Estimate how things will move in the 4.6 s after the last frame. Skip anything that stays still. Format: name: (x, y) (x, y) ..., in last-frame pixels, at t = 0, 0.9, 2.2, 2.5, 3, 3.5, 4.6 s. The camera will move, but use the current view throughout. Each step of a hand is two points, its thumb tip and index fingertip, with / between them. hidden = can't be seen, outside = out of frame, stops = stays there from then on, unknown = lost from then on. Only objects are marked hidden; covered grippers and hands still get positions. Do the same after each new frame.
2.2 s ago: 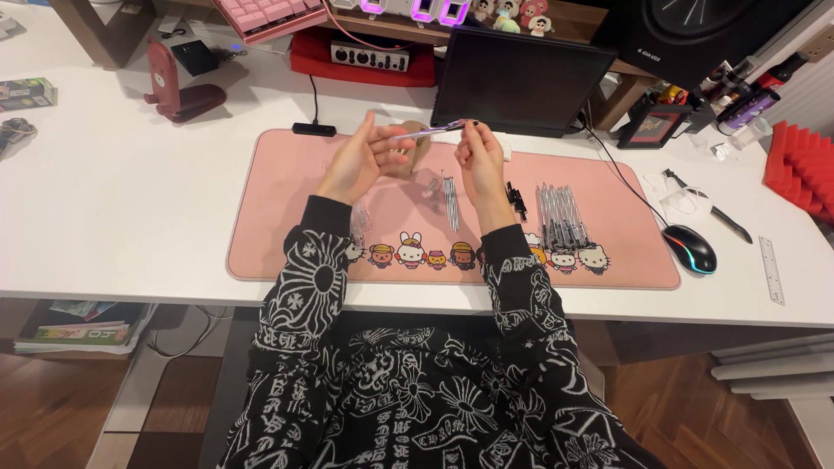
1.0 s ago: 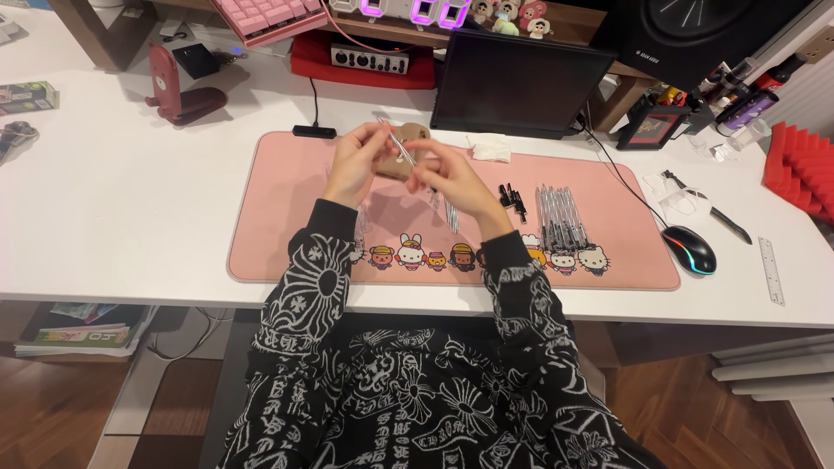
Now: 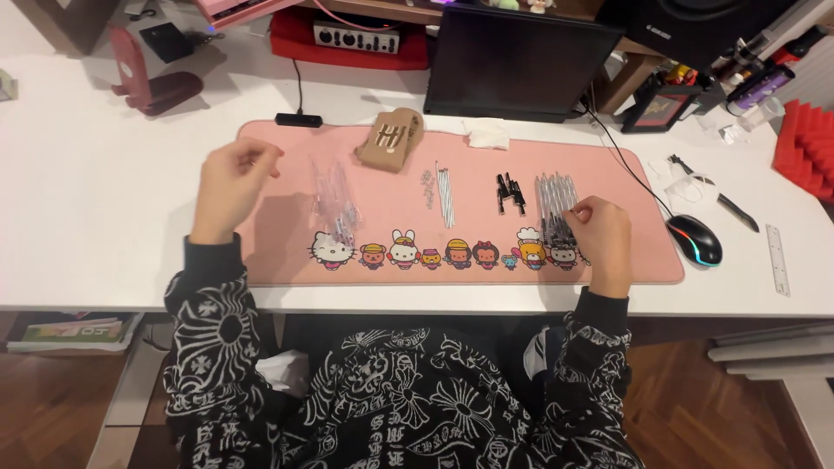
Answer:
clear purple pen barrel: hidden hidden (380, 123) (379, 121) (394, 126) (399, 122) (396, 114)
left hand: (276, 151)/(280, 149) (313, 183)/(299, 194) (381, 137)/(384, 146) (379, 135)/(378, 143) (387, 145)/(386, 148) (394, 152)/(389, 160) (394, 152)/(385, 159)
right hand: (562, 217)/(574, 213) (404, 146)/(399, 131) (396, 130)/(397, 120) (400, 113)/(384, 122) (390, 129)/(384, 131) (402, 121)/(393, 127) (396, 125)/(387, 124)

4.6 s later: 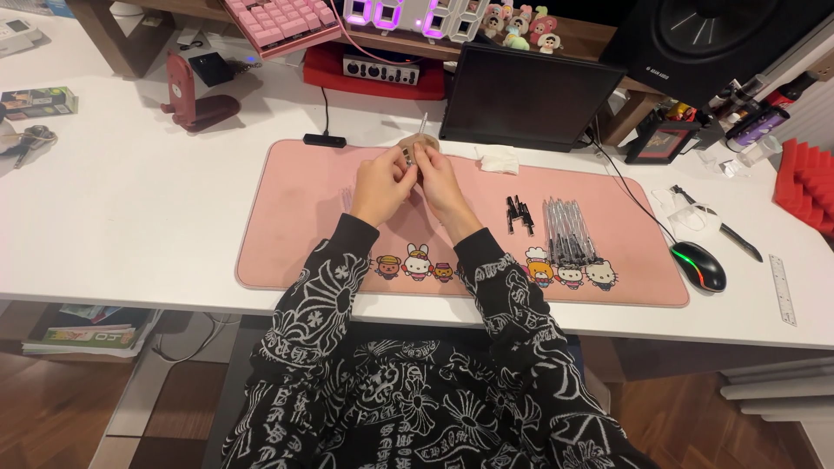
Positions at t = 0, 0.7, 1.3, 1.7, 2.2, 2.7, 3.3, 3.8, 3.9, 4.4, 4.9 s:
clear purple pen barrel: (418, 135) (424, 164) (426, 157) (394, 141) (388, 139) (412, 145) (425, 157) (429, 151) (427, 163) (426, 153) (428, 171)
left hand: (415, 170)/(406, 177) (432, 187)/(421, 190) (424, 167)/(415, 180) (385, 131)/(387, 137) (383, 134)/(386, 139) (417, 158)/(408, 165) (422, 175)/(419, 183) (425, 179)/(421, 184) (426, 184)/(422, 189) (425, 174)/(422, 183) (425, 189)/(421, 196)
right hand: (415, 147)/(407, 147) (450, 137)/(440, 135) (457, 135)/(446, 134) (434, 135)/(426, 144) (432, 135)/(426, 146) (422, 137)/(414, 148) (439, 135)/(429, 135) (436, 139)/(427, 138) (443, 135)/(435, 133) (432, 139)/(423, 141) (453, 129)/(443, 133)

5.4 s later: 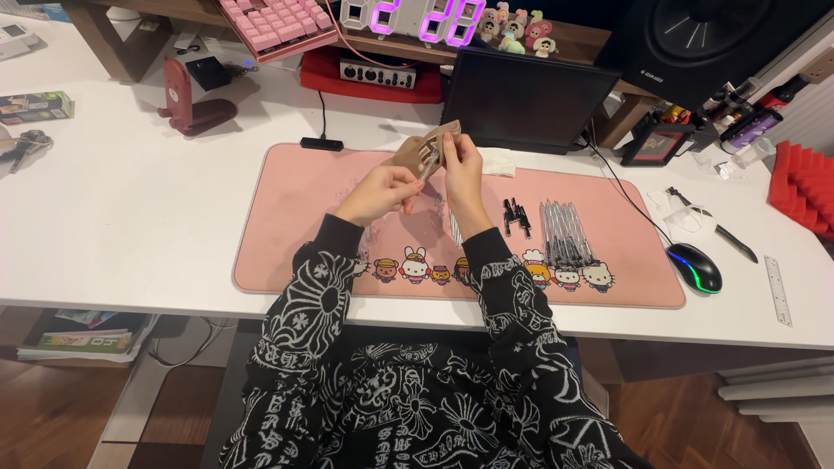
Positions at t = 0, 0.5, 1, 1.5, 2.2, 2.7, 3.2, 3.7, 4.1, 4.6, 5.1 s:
small brown pouch with gold details: (425, 152) (423, 152) (422, 154) (417, 156) (427, 156) (415, 158) stops
clear purple pen barrel: (425, 175) (419, 173) (417, 172) (414, 172) (414, 164) (384, 125) (375, 140) (386, 166) stops
left hand: (421, 187)/(423, 194) (420, 192)/(410, 192) (420, 192)/(411, 192) (418, 187)/(409, 187) (410, 172)/(401, 173) (370, 130)/(367, 139) (376, 131)/(370, 132) (387, 139)/(389, 139) stops
right hand: (447, 135)/(441, 144) (443, 136)/(434, 136) (442, 137)/(433, 138) (432, 140)/(424, 143) (451, 134)/(442, 135) (444, 137)/(443, 132) (469, 130)/(467, 121) (468, 187)/(470, 183) (445, 205)/(444, 201) (445, 227)/(443, 214) (443, 228)/(444, 214)

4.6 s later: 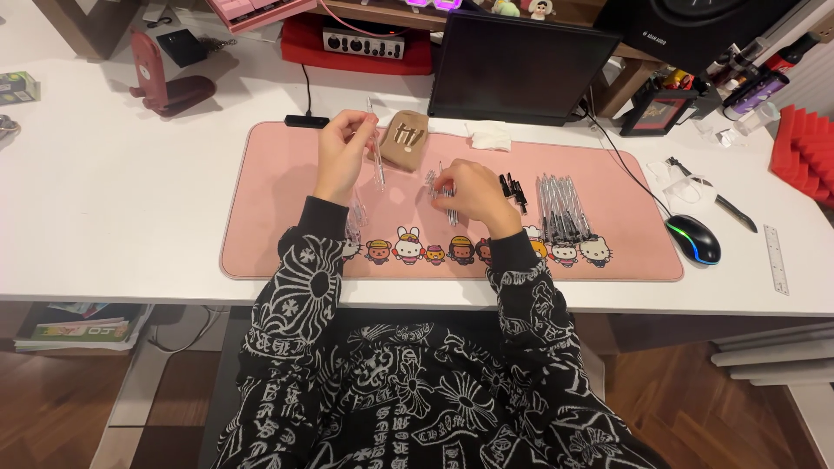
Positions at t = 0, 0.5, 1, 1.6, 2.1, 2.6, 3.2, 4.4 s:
clear purple pen barrel: (377, 145) (376, 144) (374, 137) (385, 111) (394, 116) (393, 116) (397, 120) (404, 125)
small metal spring: hidden hidden (436, 171) (449, 123) (449, 122) (447, 122) (444, 124) hidden
left hand: (376, 117)/(377, 118) (377, 117)/(377, 118) (364, 109)/(366, 112) (356, 108)/(355, 107) (365, 114)/(362, 110) (364, 113)/(362, 111) (367, 115)/(364, 112) (384, 125)/(381, 123)
right hand: (438, 206)/(435, 192) (436, 207)/(437, 193) (442, 176)/(439, 168) (457, 122)/(456, 117) (458, 122)/(458, 118) (458, 123)/(458, 119) (452, 125)/(452, 122) (459, 123)/(457, 119)

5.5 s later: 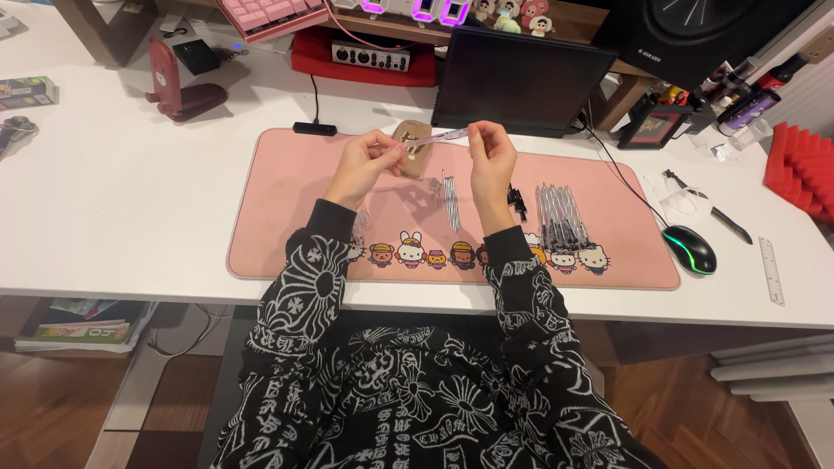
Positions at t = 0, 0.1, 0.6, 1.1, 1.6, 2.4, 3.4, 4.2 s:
clear purple pen barrel: (431, 138) (433, 139) (435, 145) (435, 145) (435, 156) (424, 168) (412, 232) (410, 238)
left hand: (404, 147)/(404, 146) (405, 150)/(405, 149) (409, 159)/(409, 158) (410, 160)/(411, 160) (421, 178)/(423, 181) (428, 176)/(425, 168) (437, 237)/(439, 227) (427, 240)/(424, 231)
right hand: (473, 125)/(471, 123) (474, 125)/(472, 124) (477, 125)/(473, 125) (477, 126)/(472, 124) (467, 129)/(468, 120) (422, 160)/(424, 148) (454, 175)/(456, 173) (457, 190)/(461, 189)

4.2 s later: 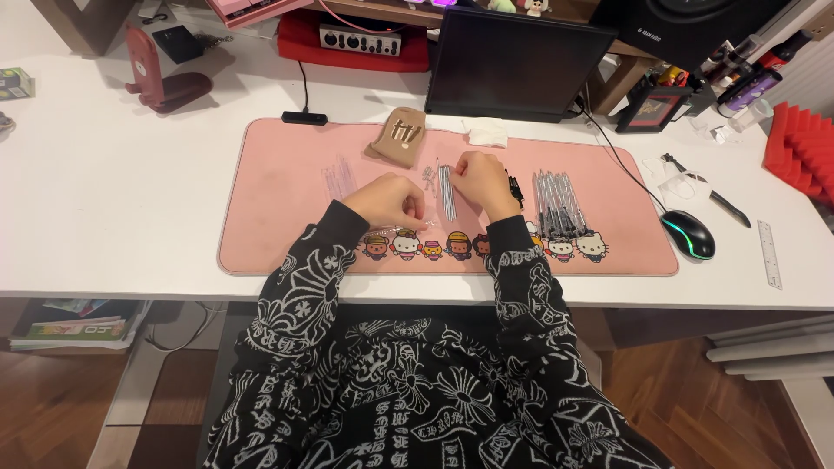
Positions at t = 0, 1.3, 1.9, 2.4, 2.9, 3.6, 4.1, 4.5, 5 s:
thin white ink refill: (451, 190) (461, 194) (428, 155) (377, 113) (375, 112) (394, 119) (403, 120) (413, 126) (416, 123)
left hand: (423, 231)/(420, 221) (420, 204)/(414, 206) (426, 166)/(423, 177) (383, 136)/(384, 137) (380, 134)/(383, 138) (389, 139)/(391, 140) (400, 147)/(400, 147) (403, 153)/(399, 151) (405, 154)/(403, 153)
right hand: (453, 178)/(457, 177) (458, 175)/(469, 179) (437, 138)/(431, 147) (417, 124)/(429, 111) (420, 117)/(419, 112) (395, 124)/(390, 123) (398, 127)/(393, 133) (414, 116)/(407, 122) (415, 115)/(409, 123)

